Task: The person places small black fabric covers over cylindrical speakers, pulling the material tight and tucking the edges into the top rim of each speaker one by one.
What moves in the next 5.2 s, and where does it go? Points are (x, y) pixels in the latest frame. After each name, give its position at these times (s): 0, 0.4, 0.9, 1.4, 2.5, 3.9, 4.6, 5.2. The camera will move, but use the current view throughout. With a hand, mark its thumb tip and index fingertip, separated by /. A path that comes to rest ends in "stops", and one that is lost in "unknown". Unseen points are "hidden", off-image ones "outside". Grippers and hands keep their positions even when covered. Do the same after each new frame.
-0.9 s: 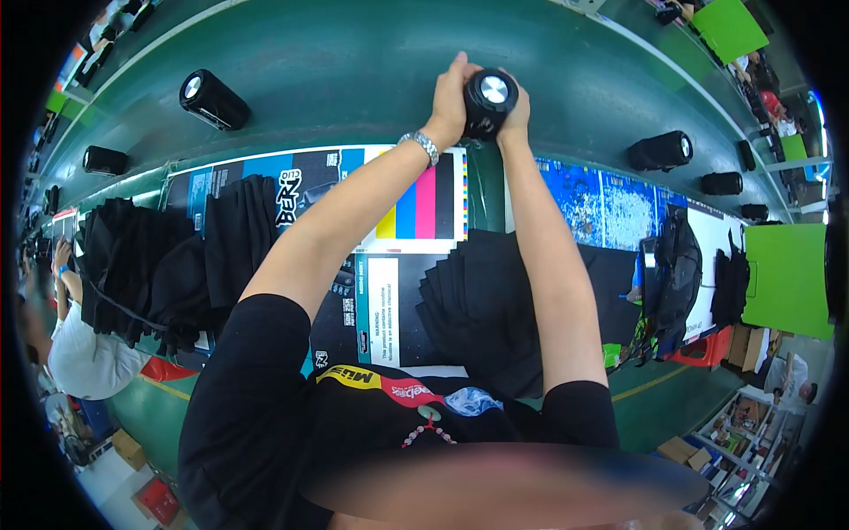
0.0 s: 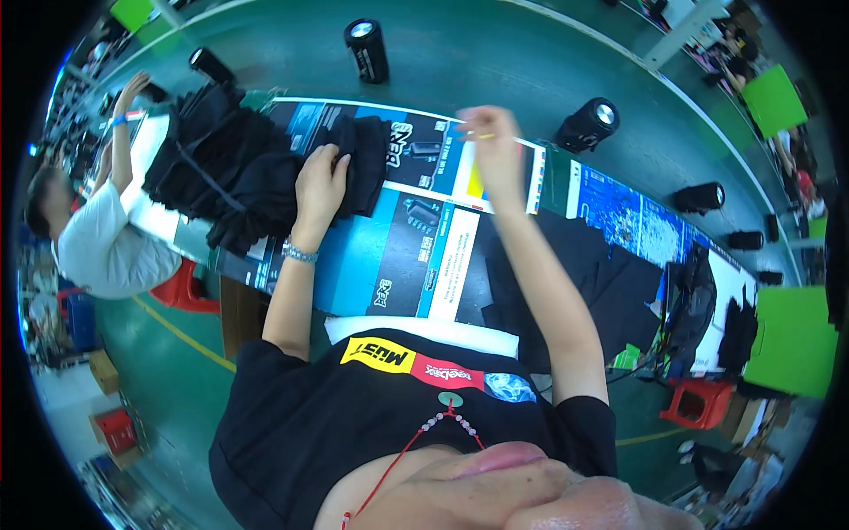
black cylindrical speaker: (366, 52) (366, 52) (366, 52) (366, 52) (366, 52) (479, 63) (477, 45) (471, 35)
black fabric cover: (356, 162) (365, 157) (363, 152) (394, 137) (442, 33) (506, 80) (520, 101) (492, 37)
left hand: (346, 156)/(337, 155) (342, 150)/(335, 161) (360, 151)/(365, 133) (354, 124)/(371, 115) (418, 20)/(424, 26) (448, 65)/(450, 62) (445, 19)/(467, 28) (441, 24)/(447, 28)
right hand: (466, 117)/(469, 116) (392, 157)/(403, 155) (395, 136)/(377, 122) (443, 110)/(420, 121) (465, 25)/(470, 23) (490, 75)/(495, 73) (509, 74)/(510, 88) (481, 50)/(521, 37)

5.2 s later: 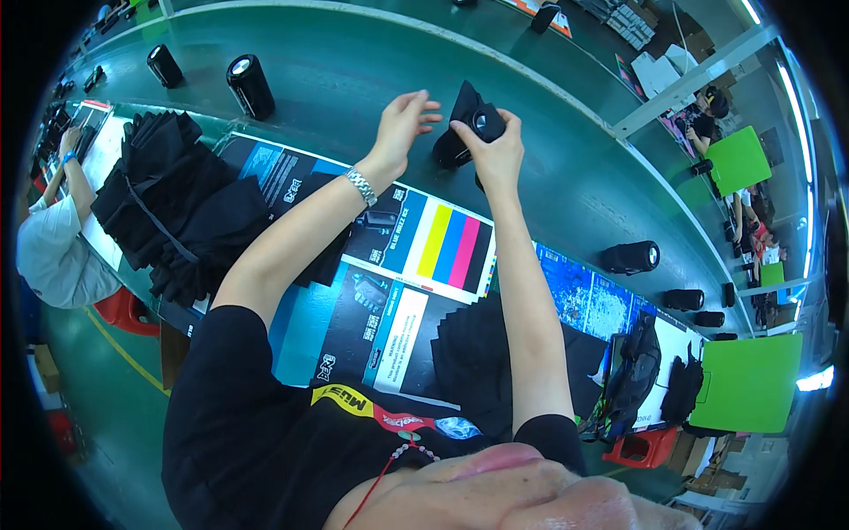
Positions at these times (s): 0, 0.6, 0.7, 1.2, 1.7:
black cylindrical speaker: (463, 140) (517, 150) (527, 153) (568, 173) (582, 185)
black fabric cover: (475, 113) (502, 149) (505, 151) (516, 151) (523, 155)
left hand: (429, 91)/(433, 94) (488, 106)/(472, 113) (489, 109)/(473, 112) (509, 109)/(499, 105) (520, 121)/(515, 110)
right hand: (462, 125)/(503, 114) (478, 135)/(504, 129) (481, 134)/(506, 129) (494, 136)/(508, 136) (503, 143)/(512, 144)

